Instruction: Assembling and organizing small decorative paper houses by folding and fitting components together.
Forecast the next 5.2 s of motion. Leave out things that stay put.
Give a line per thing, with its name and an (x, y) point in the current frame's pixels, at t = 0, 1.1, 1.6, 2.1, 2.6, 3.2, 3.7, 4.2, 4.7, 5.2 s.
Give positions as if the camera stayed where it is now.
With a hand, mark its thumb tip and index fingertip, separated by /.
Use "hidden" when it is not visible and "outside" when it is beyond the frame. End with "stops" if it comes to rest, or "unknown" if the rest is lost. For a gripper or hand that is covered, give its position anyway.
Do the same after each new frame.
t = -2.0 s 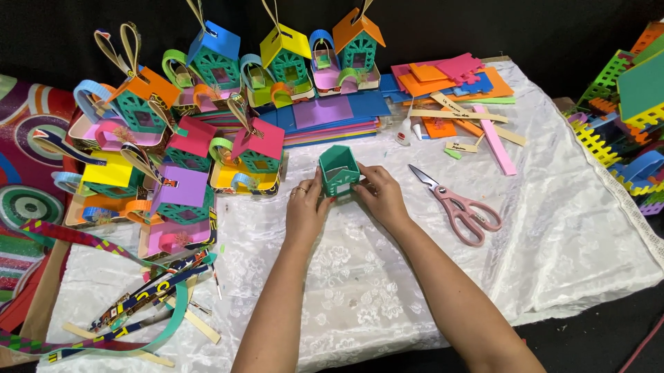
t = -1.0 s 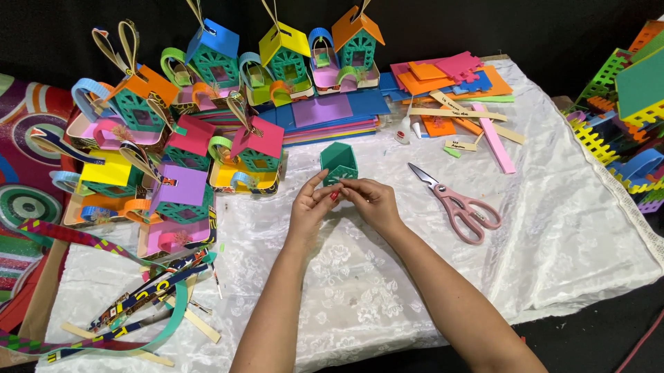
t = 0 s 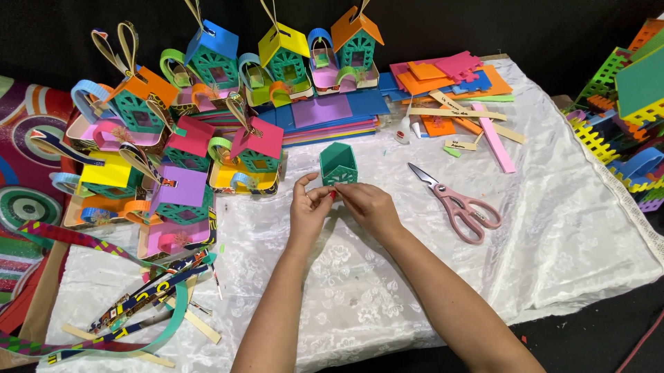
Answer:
green foam house frame: (338, 166) (338, 170) (336, 172) (335, 169) (330, 169) (307, 145) stops
blue-roofed decorative house: (213, 63) (213, 63) (213, 63) (213, 63) (213, 63) (213, 63) (213, 63) (199, 52) (202, 48) (199, 53)
left hand: (333, 196)/(317, 173) (320, 192)/(312, 172) stops
right hand: (342, 195)/(333, 185) (361, 177)/(364, 165) (349, 188)/(351, 168) (354, 184)/(359, 160) (350, 182)/(347, 160) (294, 114)/(288, 105) (249, 106)/(250, 100) (229, 98)/(228, 97) (247, 96)/(231, 87) (238, 101)/(241, 102)

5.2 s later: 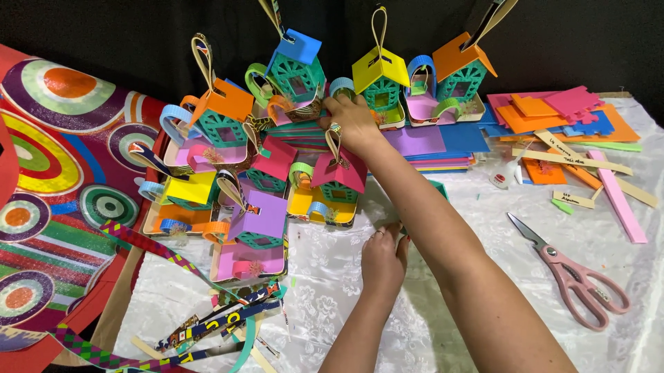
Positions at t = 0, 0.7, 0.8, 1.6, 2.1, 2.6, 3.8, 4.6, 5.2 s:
blue foam square: hidden hidden hidden hidden hidden hidden hidden (347, 80) (387, 206)
blue-roofed decorative house: (295, 74) (292, 73) (291, 75) (291, 76) (289, 77) (287, 74) (290, 73) (326, 91) (326, 91)
left hand: (406, 238)/(401, 224) (406, 238)/(402, 222) (405, 238)/(403, 223) (408, 238)/(403, 225) (408, 238)/(403, 226) (410, 237)/(402, 233) (404, 237)/(404, 231) (403, 233)/(404, 216) (372, 223)/(359, 204)
right hand: (324, 123)/(327, 125) (314, 126)/(318, 102) (317, 124)/(318, 105) (322, 126)/(321, 111) (324, 124)/(332, 124) (316, 120)/(321, 111) (341, 117)/(330, 114) (397, 67)/(393, 53) (448, 244)/(439, 233)

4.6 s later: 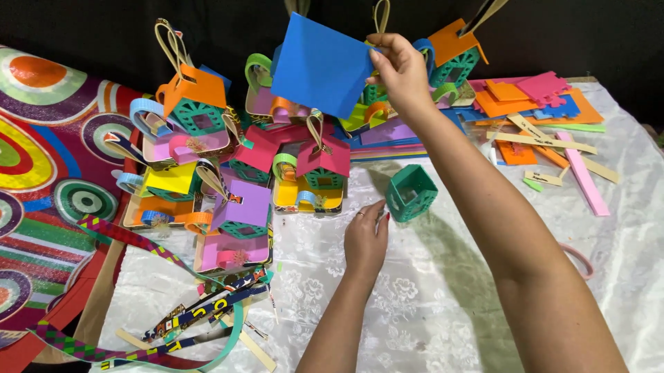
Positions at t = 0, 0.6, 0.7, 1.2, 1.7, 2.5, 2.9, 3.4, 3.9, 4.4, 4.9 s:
blue foam square: (323, 65) (367, 190) (368, 195) (385, 213) (383, 210) (378, 207) (383, 288) (383, 288) (383, 288) (383, 288) (381, 277)
crimson foam square: hidden hidden hidden (295, 134) (287, 124) (364, 83) (408, 230) (401, 238) (403, 230) (399, 234) (441, 295)
blue-roofed decorative house: (272, 83) (272, 83) (272, 83) (272, 83) (290, 63) (305, 73) (305, 73) (305, 73) (303, 69) (304, 76) (304, 76)
left hand: (383, 217)/(384, 200) (353, 207)/(339, 189) (347, 206)/(334, 189) (353, 210)/(342, 191) (350, 213)/(338, 193) (345, 208)/(336, 190) (321, 206)/(328, 200) (284, 125)/(276, 125) (284, 115)/(273, 117) (298, 138)/(259, 107) (378, 275)/(362, 243)
right hand: (371, 52)/(368, 38) (425, 223)/(416, 214) (428, 182)/(421, 171) (329, 121)/(331, 122) (321, 114)/(319, 111) (414, 38)/(404, 34) (410, 162)/(402, 156) (399, 200)/(395, 196) (412, 195)/(408, 193) (407, 206)/(409, 190) (502, 330)/(473, 307)

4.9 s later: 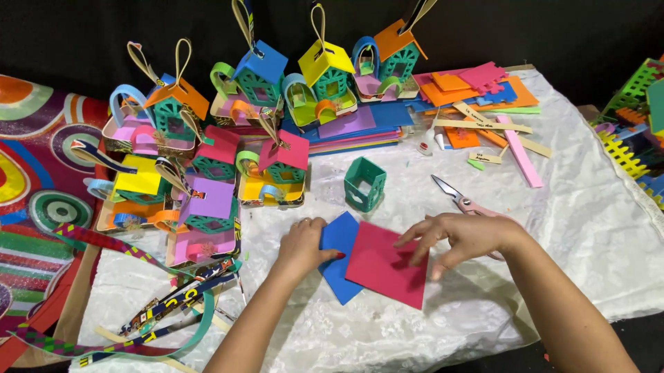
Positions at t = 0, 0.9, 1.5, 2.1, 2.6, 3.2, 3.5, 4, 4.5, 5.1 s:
green foam house frame: (365, 185) (417, 141) (401, 170) (387, 229) (375, 229) (382, 231) (382, 231) (385, 228) (372, 218) (374, 178)
blue foam square: (340, 257) (358, 174) (356, 178) (359, 175) (364, 143) (353, 136) stops
crimson foam square: (388, 264) (382, 270) (389, 242) (386, 249) (386, 249) (386, 249) (386, 249) (394, 250) (384, 231) (385, 196)
left hand: (338, 256)/(324, 228) (339, 176)/(317, 159) (380, 285)/(377, 211) (354, 195)/(354, 169) (348, 162)/(360, 151) (343, 179)/(349, 171) (339, 184)/(341, 171) (386, 290)/(360, 216) (372, 269)/(345, 193) (366, 227)/(340, 165)
right hand: (429, 284)/(408, 268) (399, 167)/(447, 122) (399, 200)/(416, 140) (403, 252)/(382, 202) (399, 258)/(378, 194) (380, 143)/(383, 132) (373, 140)/(386, 120) (393, 253)/(382, 198) (373, 249)/(369, 190) (373, 205)/(380, 151)

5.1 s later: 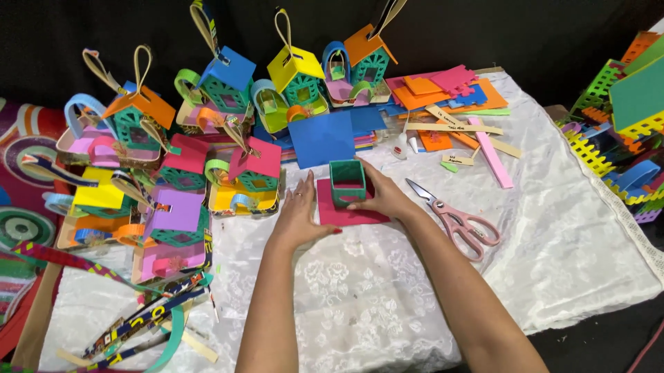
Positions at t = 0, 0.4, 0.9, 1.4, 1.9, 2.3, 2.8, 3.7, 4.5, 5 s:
green foam house frame: (348, 182) (346, 181) (360, 178) (352, 178) (345, 169) (334, 165) (335, 164) (372, 142) (366, 150) (338, 168)
crimson foam square: (351, 203) (354, 207) (360, 206) (362, 210) (368, 206) stops
left hand: (339, 233)/(311, 171) (345, 231)/(321, 172) (355, 223)/(330, 176) (345, 202)/(342, 187) (340, 195)/(332, 174) (339, 194)/(339, 189) (339, 193)/(332, 194) (272, 192)/(273, 193) (326, 198)/(307, 169) (343, 197)/(315, 162)
right hand: (345, 211)/(350, 156) (354, 207)/(354, 163) (365, 205)/(366, 162) (360, 203)/(361, 165) (358, 193)/(362, 152) (358, 181)/(358, 164) (357, 178)/(353, 170) (399, 150)/(391, 155) (394, 152)/(387, 158) (359, 178)/(359, 160)

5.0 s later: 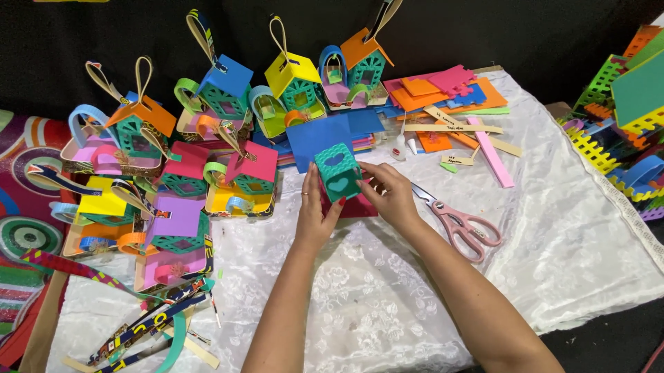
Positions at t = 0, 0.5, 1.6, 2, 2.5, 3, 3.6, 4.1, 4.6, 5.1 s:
green foam house frame: (338, 172) (339, 191) (342, 206) (345, 209) (345, 209) (343, 200) (330, 196) (336, 195) (331, 191) (319, 178)
crimson foam square: (351, 202) (351, 202) (351, 202) (351, 202) (351, 202) (351, 202) (351, 202) (351, 202) (351, 202) (364, 201)
small clear glue bottle: (398, 148) (398, 148) (398, 148) (398, 148) (398, 148) (398, 148) (398, 148) (398, 148) (402, 143) (384, 162)
left hand: (342, 200)/(314, 166) (337, 200)/(333, 181) (333, 206)/(330, 183) (332, 208)/(327, 198) (333, 205)/(328, 200) (352, 225)/(329, 176) (342, 215)/(310, 173) (349, 217)/(319, 176) (343, 213)/(316, 177) (340, 198)/(304, 179)
right hand: (358, 182)/(359, 163) (357, 191)/(352, 185) (354, 199)/(353, 191) (355, 195)/(352, 189) (352, 197)/(349, 188) (352, 187)/(350, 174) (350, 206)/(349, 189) (401, 157)/(423, 139) (394, 151)/(402, 142) (380, 158)/(383, 156)

